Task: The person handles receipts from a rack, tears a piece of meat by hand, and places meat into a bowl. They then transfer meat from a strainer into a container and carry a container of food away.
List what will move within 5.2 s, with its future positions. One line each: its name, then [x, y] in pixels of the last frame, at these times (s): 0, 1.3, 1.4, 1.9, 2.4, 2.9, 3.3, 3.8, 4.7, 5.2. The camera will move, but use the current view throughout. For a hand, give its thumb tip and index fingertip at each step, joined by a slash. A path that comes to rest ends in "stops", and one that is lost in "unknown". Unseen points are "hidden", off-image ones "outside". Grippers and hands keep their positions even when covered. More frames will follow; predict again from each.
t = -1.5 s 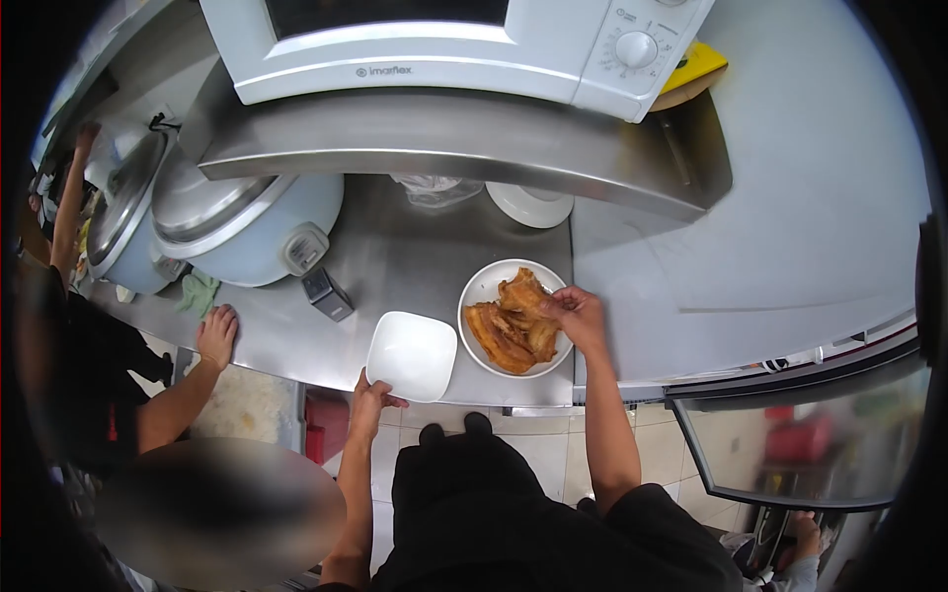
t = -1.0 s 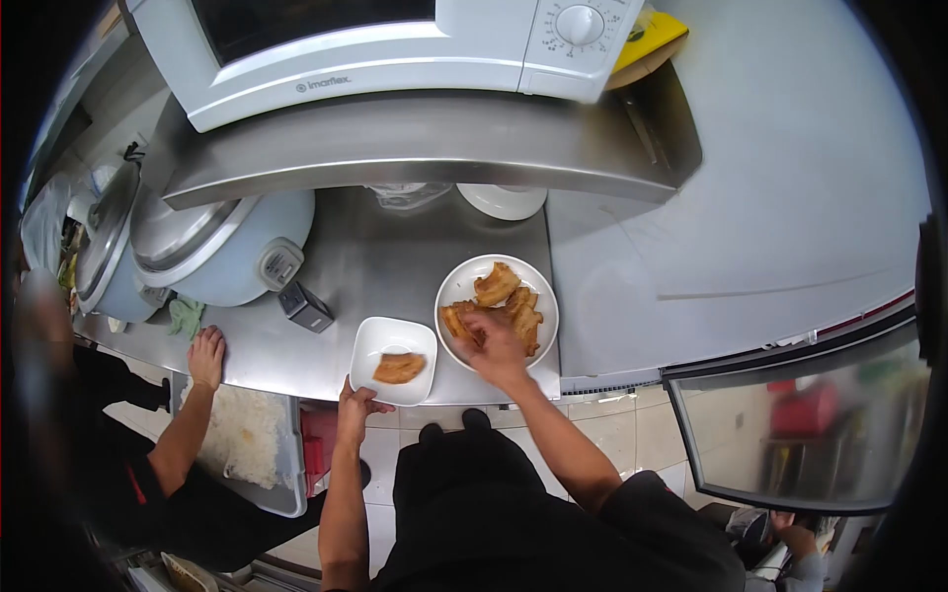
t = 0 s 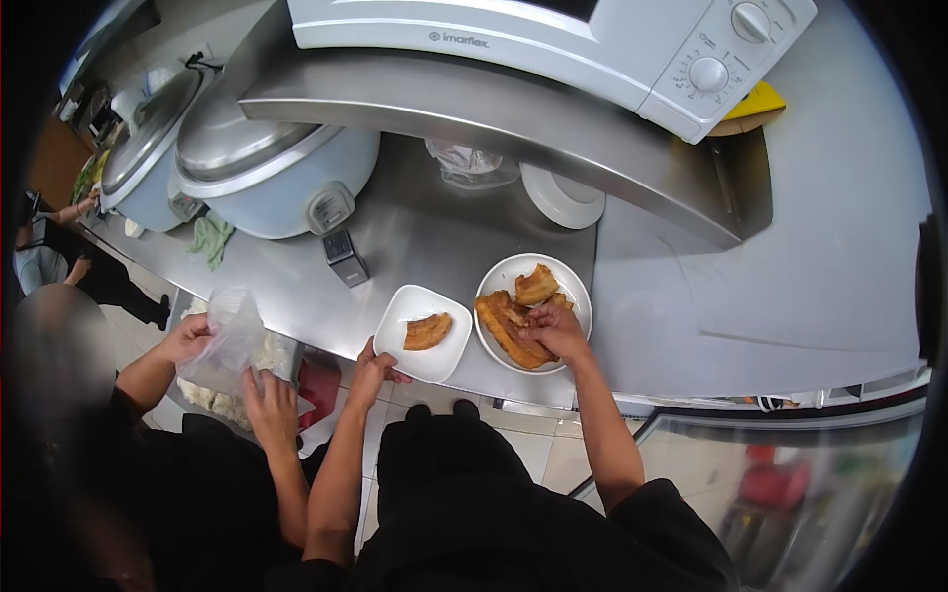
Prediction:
white square bowl: [422, 333] [412, 334] [410, 333] [407, 309] [428, 292] [439, 293] [429, 255] [451, 219] [459, 230] [433, 267]
long fried pork strip: [505, 333] [408, 341] [408, 344] [404, 319] [441, 301] [452, 302] [432, 261] hidden hidden [455, 268]
curved fried pork strip: [523, 324] [451, 335] [459, 321] [504, 321] stops
clear plastic bag: [225, 340] [225, 340] [225, 340] [225, 340] [225, 340] [470, 191] [416, 184] [465, 196] [467, 212] [439, 249]
left hand: [390, 355]/[394, 336] [382, 356]/[387, 340] [379, 356]/[386, 341] [396, 346]/[392, 333] [417, 332]/[407, 320] [403, 318]/[409, 308] [404, 279]/[409, 272] [425, 252]/[426, 246] [433, 257]/[428, 245] [416, 303]/[398, 282]
right hand: [521, 330]/[528, 316] [447, 329]/[458, 320] [460, 320]/[472, 312] [564, 326]/[582, 319] [555, 337]/[575, 316] [468, 215]/[471, 198] [476, 244]/[462, 232] [425, 246]/[416, 234] [409, 242]/[418, 220] [380, 298]/[374, 285]

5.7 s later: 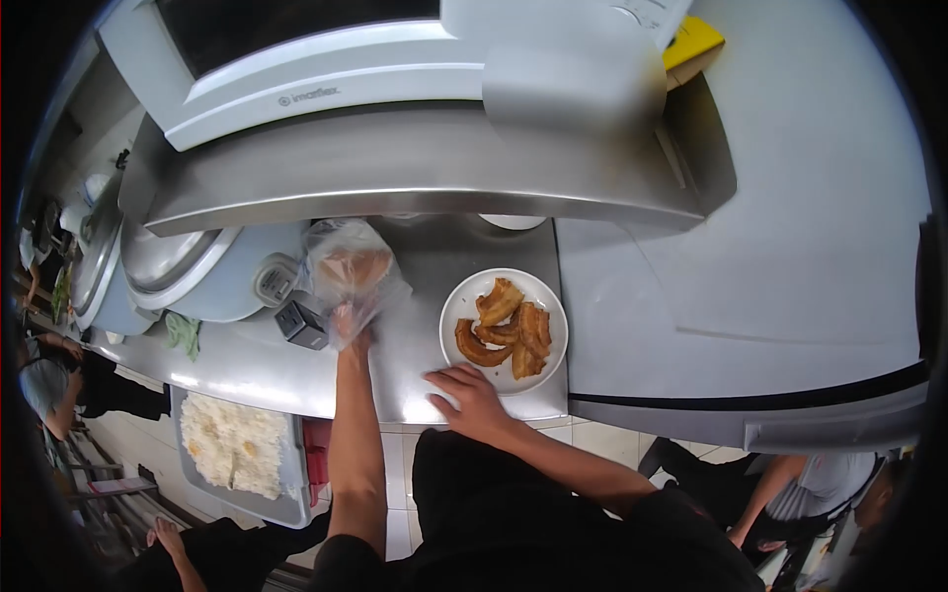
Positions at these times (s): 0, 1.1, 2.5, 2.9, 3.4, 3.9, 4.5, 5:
left hand: [352, 299]/[351, 288] [483, 580]/[489, 574] outside outside outside outside outside outside
right hand: [433, 395]/[427, 372] [464, 489]/[464, 475] outside outside unknown

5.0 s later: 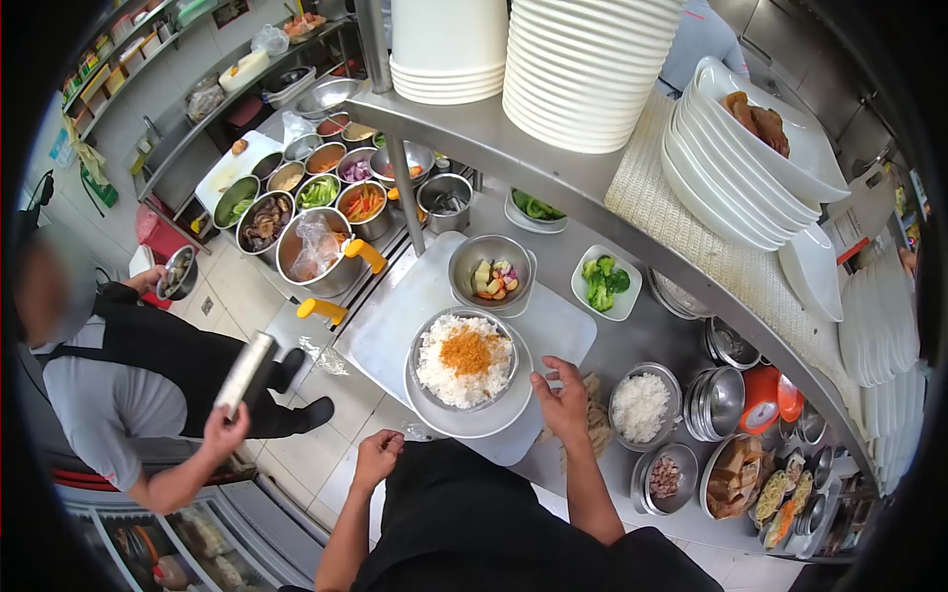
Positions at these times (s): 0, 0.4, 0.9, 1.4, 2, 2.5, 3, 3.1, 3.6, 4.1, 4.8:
left hand: [399, 437]/[400, 437] [376, 443]/[368, 438] [277, 383]/[277, 386] [65, 196]/[60, 156] [141, 138]/[141, 126] [202, 176]/[205, 175] [218, 145]/[221, 143] [226, 139]/[228, 135] [241, 142]/[245, 139] [240, 139]/[245, 135] [194, 190]/[195, 189]
right hand: [537, 372]/[546, 358] [494, 328]/[504, 320] [299, 273]/[308, 261] [58, 218]/[55, 166] [208, 103]/[212, 102] [243, 144]/[248, 144] [246, 142]/[249, 142] [245, 144]/[248, 143] [245, 146]/[248, 145] [248, 139]/[251, 139] [174, 123]/[174, 124]

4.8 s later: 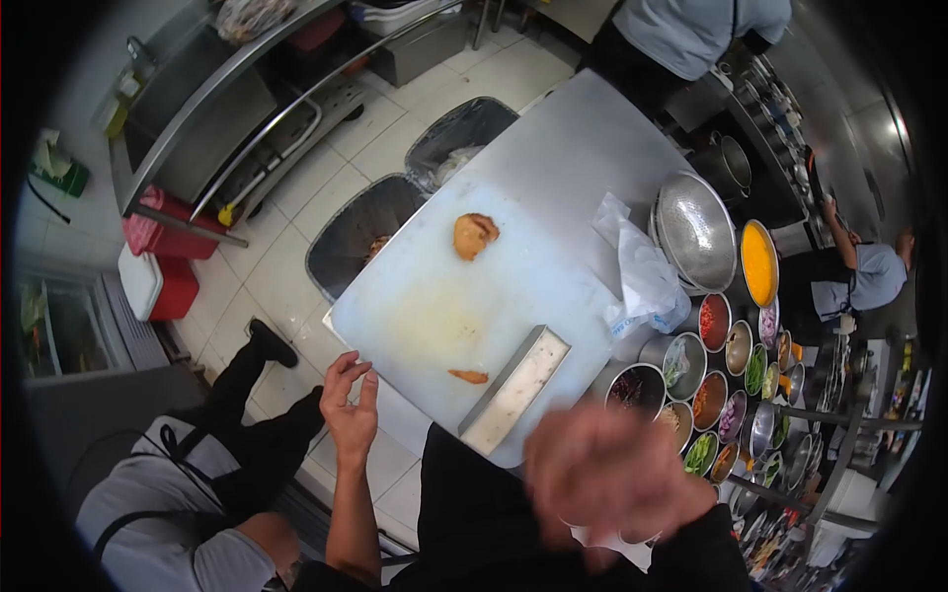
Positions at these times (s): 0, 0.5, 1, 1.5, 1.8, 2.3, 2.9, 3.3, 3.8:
thin sliver of fried meat: [468, 376] [449, 360] hidden hidden hidden hidden hidden hidden hidden
left hand: [372, 372]/[368, 364] [373, 435]/[373, 435] [429, 494]/[421, 506] [469, 488]/[454, 475] [518, 503]/[500, 488] [576, 567]/[563, 554] [630, 582]/[627, 573] unknown
right hand: [583, 511]/[555, 494] [465, 361]/[465, 355] [601, 330]/[622, 329] outside [569, 573]/[544, 572] [552, 575]/[545, 574] [596, 569]/[584, 565] unknown

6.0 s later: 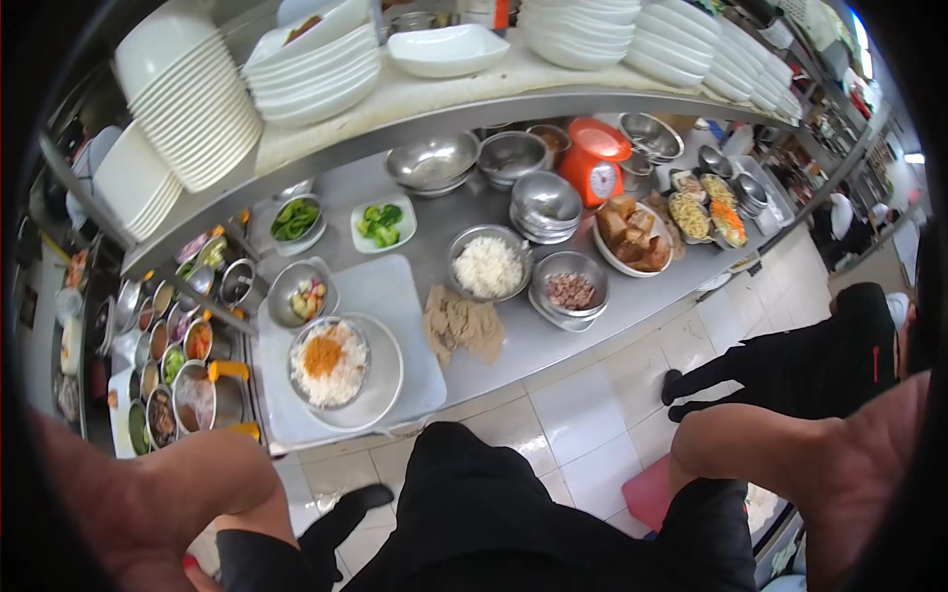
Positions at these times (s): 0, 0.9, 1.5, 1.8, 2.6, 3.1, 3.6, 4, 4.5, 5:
white paper tub: [130, 175] [130, 175] [130, 175] [130, 175] [130, 175] [130, 175] [130, 175] [130, 175] [110, 152] [140, 322]

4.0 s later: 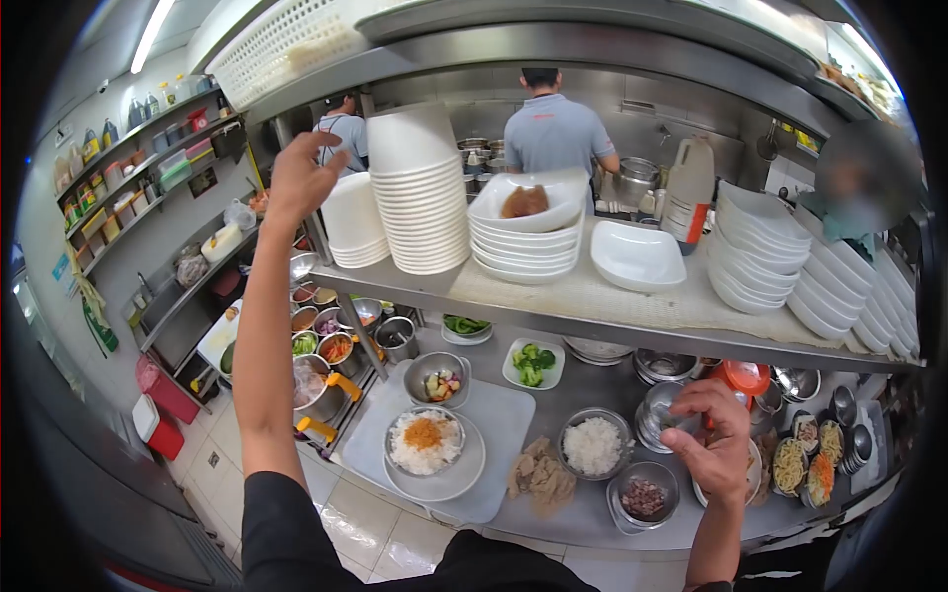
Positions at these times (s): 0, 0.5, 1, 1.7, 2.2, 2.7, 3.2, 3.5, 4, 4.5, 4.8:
white paper tub: [351, 210] [343, 193] [310, 327] [669, 573] [745, 560] [779, 519] [791, 505] stops
left hand: [343, 145]/[335, 136] [325, 168]/[318, 166] [258, 298]/[259, 272] outside/[700, 543] [746, 586]/[786, 530] [782, 539]/[794, 492] [796, 522]/[798, 478] [803, 517]/[803, 474] [758, 545]/[755, 512] [640, 553]/[633, 540] [664, 551]/[658, 546]
right hand: [659, 431]/[676, 408] [345, 306]/[346, 284] [356, 355]/[400, 264] [704, 567]/[699, 550] [778, 543]/[759, 544] [823, 516]/[820, 516] [830, 491]/[829, 485] [830, 497]/[831, 490] [789, 510]/[795, 499] [777, 484]/[784, 478] [803, 496]/[807, 496]

